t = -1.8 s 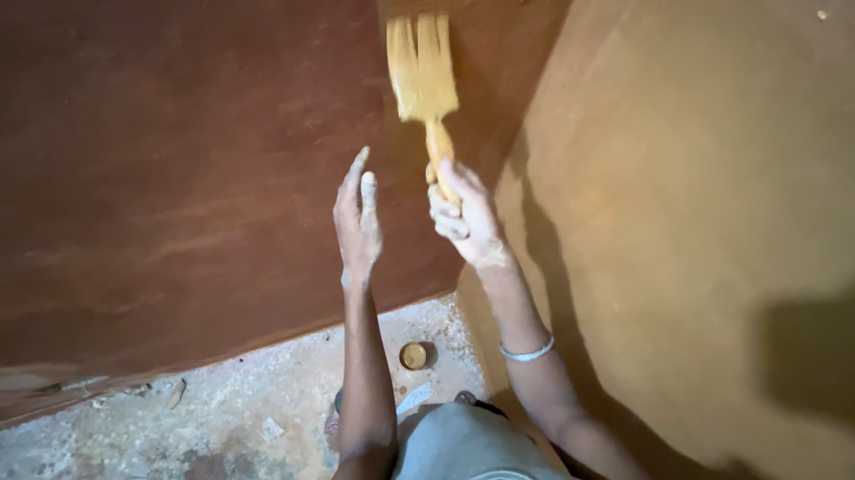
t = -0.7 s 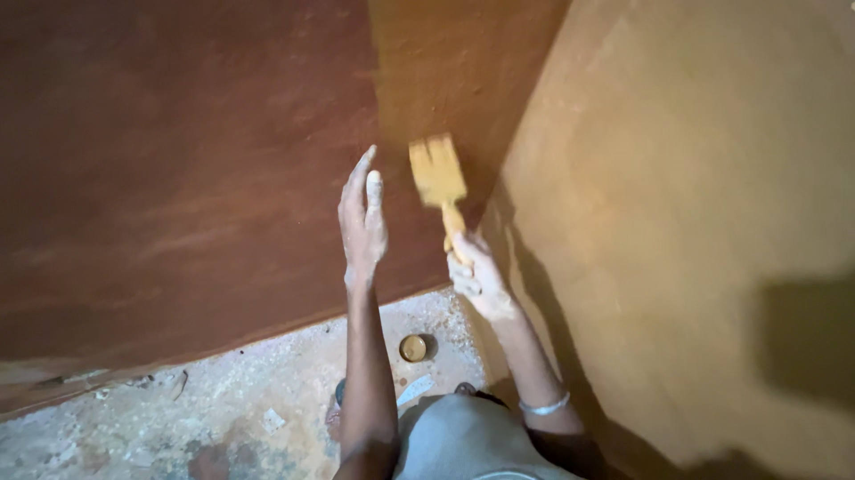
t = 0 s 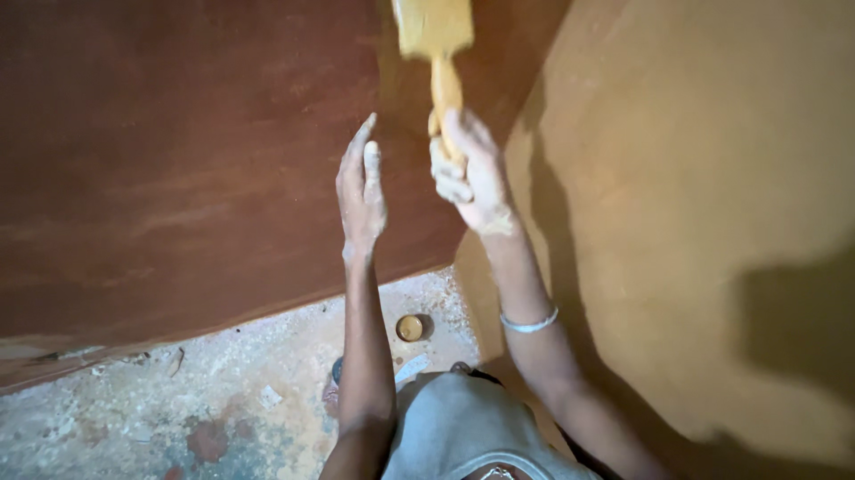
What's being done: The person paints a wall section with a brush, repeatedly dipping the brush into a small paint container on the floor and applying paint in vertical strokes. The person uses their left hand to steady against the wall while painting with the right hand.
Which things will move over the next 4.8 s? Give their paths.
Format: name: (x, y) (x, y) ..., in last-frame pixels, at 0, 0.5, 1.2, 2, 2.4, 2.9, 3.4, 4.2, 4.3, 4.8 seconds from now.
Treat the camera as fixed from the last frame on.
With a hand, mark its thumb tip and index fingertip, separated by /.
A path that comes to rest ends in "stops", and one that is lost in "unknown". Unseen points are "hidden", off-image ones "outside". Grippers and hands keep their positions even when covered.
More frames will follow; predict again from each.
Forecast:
wide paintbrush coated in yellow paint: (440, 53) (430, 163) (431, 207) (441, 168) (448, 141) (433, 143) (467, 83) (434, 147) (453, 80) (443, 178)
left hand: (373, 148)/(371, 121) (370, 153)/(368, 129) (370, 150)/(369, 128) (368, 157)/(368, 133) (374, 161)/(374, 137) (367, 151)/(365, 127) (364, 133)/(361, 105) (369, 126)/(366, 96) (367, 123)/(365, 92) (375, 130)/(365, 98)
right hand: (455, 120)/(438, 134) (440, 190)/(434, 205) (440, 230)/(435, 244) (452, 211)/(444, 224) (464, 182)/(452, 197) (450, 192)/(438, 200) (492, 157)/(465, 170) (451, 187)/(440, 204) (482, 144)/(458, 164) (454, 211)/(446, 226)

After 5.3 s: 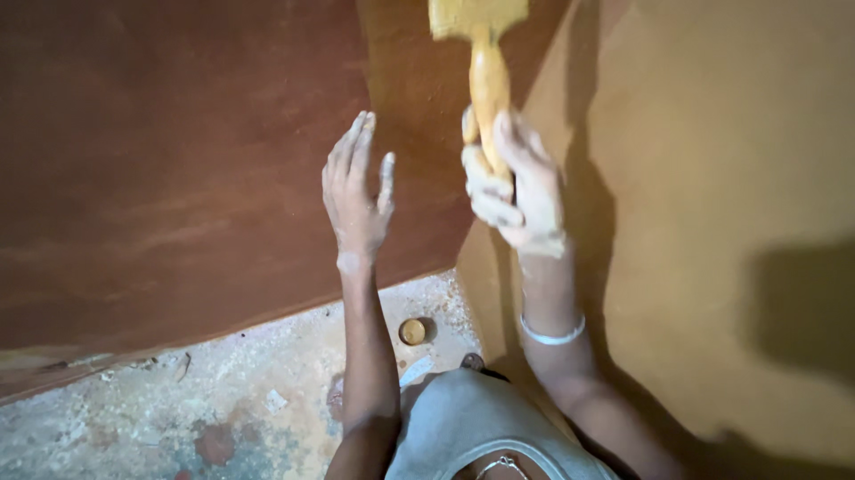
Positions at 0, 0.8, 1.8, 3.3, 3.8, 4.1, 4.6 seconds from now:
wide paintbrush coated in yellow paint: (481, 35) (464, 96) outside (443, 185) (432, 149) (427, 210) (439, 149)
left hand: (389, 157)/(370, 118) (392, 174)/(379, 134) (393, 166)/(377, 120) (391, 161)/(378, 118) (385, 172)/(371, 132) (385, 177)/(372, 135) (387, 177)/(378, 137)
right hand: (503, 120)/(474, 137) (494, 166)/(468, 180) (495, 77)/(464, 98) (456, 213)/(448, 227) (444, 197)/(435, 206) (438, 235)/(435, 249) (452, 194)/(442, 205)

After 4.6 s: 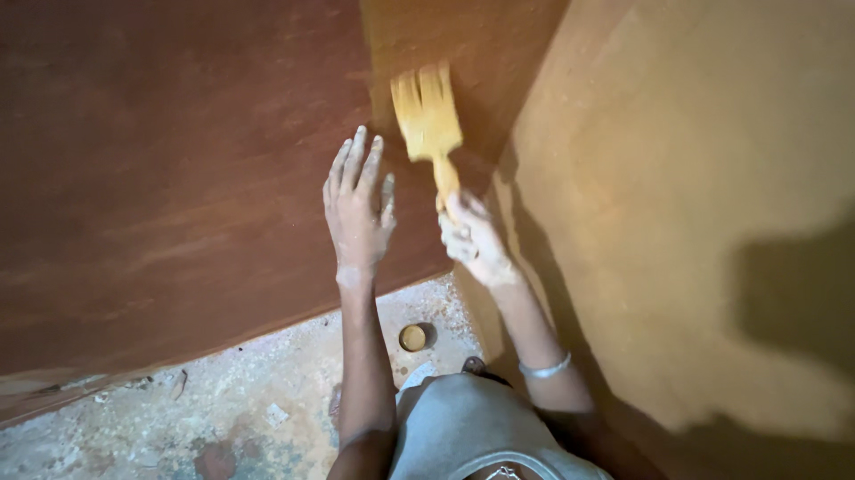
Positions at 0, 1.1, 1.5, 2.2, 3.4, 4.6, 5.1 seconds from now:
wide paintbrush coated in yellow paint: (437, 151) (451, 234) (482, 47) (441, 154) (445, 92) (445, 226) (472, 81)
right hand: (452, 195)/(442, 206) (459, 251)/(456, 263) (514, 137)/(476, 151) (471, 203)/(458, 219) (466, 160)/(448, 170) (453, 247)/(447, 260) (492, 158)/(473, 167)

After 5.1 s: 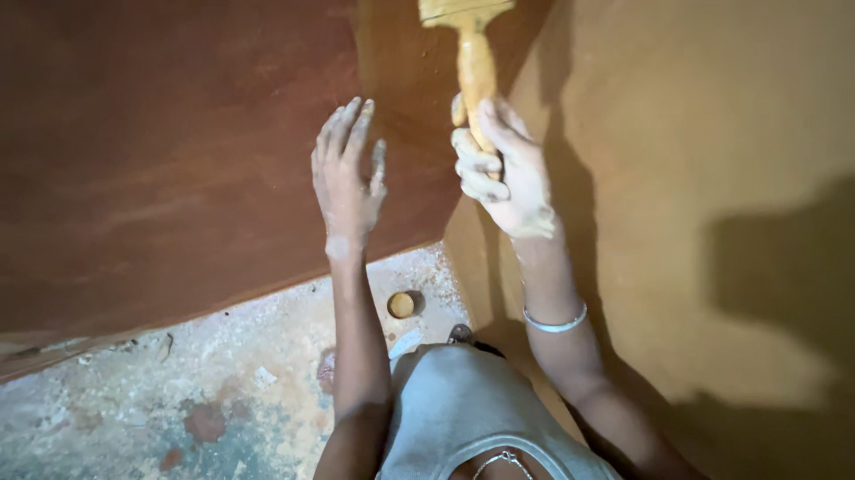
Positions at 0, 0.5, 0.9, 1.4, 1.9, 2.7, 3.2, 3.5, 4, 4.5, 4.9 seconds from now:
wide paintbrush coated in yellow paint: (469, 23) (442, 170) outside (425, 186) (459, 69) (459, 57) (435, 150) (446, 32) (430, 178) (457, 75) (435, 152)
left hand: (376, 145)/(366, 107) (387, 153)/(377, 115) (380, 149)/(367, 112) (364, 143)/(352, 107) (368, 151)/(354, 115) (385, 150)/(372, 111) (380, 147)/(365, 105) (374, 146)/(355, 104) (377, 144)/(362, 102) (373, 134)/(356, 93) (368, 130)/(350, 88)
right hand: (489, 113)/(468, 124) (455, 195)/(449, 209) (503, 56)/(469, 73) (439, 214)/(431, 228) (475, 151)/(454, 160) (475, 140)/(455, 147) (452, 186)/(444, 201) (474, 130)/(446, 141) (439, 203)/(433, 217) (473, 134)/(460, 145) (451, 188)/(442, 202)

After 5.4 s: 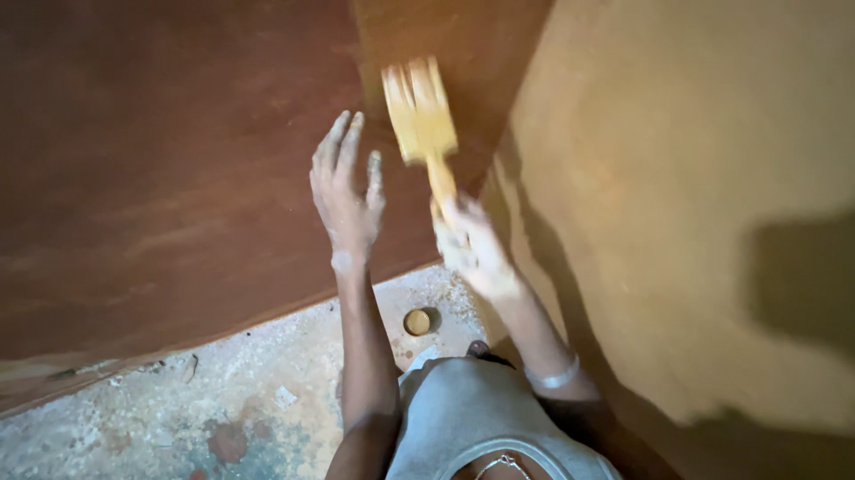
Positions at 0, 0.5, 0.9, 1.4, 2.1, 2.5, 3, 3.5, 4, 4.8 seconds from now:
wide paintbrush coated in yellow paint: (432, 153) (451, 66) (426, 122) (459, 53) (427, 195) outside (446, 201) (452, 19) (435, 194) (444, 203)
left hand: (374, 155)/(357, 117) (371, 154)/(354, 115) (343, 80)/(341, 44) outside outside outside outside (332, 100)/(309, 61) (344, 100)/(323, 64) (341, 107)/(320, 74)
right hand: (447, 201)/(438, 213) (483, 150)/(455, 161) (449, 182)/(439, 193) (494, 141)/(462, 156) (436, 221)/(431, 233) (516, 48)/(484, 64) (451, 224)/(446, 237) (470, 120)/(450, 127) (446, 226)/(440, 237) (453, 232)/(449, 244)

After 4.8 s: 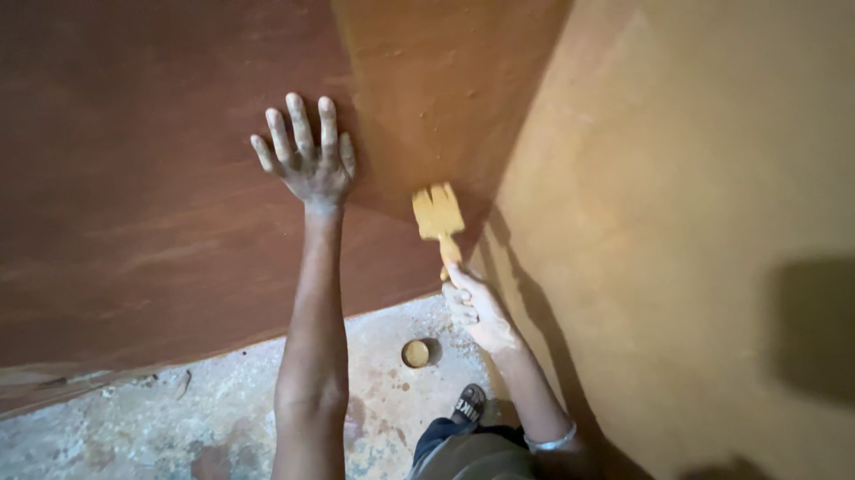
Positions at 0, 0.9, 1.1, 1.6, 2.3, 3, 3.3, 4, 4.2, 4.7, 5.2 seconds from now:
wide paintbrush coated in yellow paint: (444, 235) (440, 218) (438, 226) (429, 124) (456, 123) (470, 150) (450, 152) (452, 59) (436, 155) (449, 136) (432, 152)
left hand: (345, 133)/(325, 100) (347, 139)/(336, 106) (346, 139)/(337, 107) (347, 141)/(335, 107) (346, 143)/(336, 110) (348, 145)/(336, 114) stops
right hand: (452, 266)/(447, 278) (453, 262)/(445, 271) (447, 258)/(441, 269) (446, 194)/(430, 200) (473, 203)/(453, 209) (492, 215)/(476, 224) (468, 210)/(455, 216) (476, 155)/(451, 159) (456, 209)/(442, 217) (475, 217)/(455, 224) (448, 209)/(436, 214)

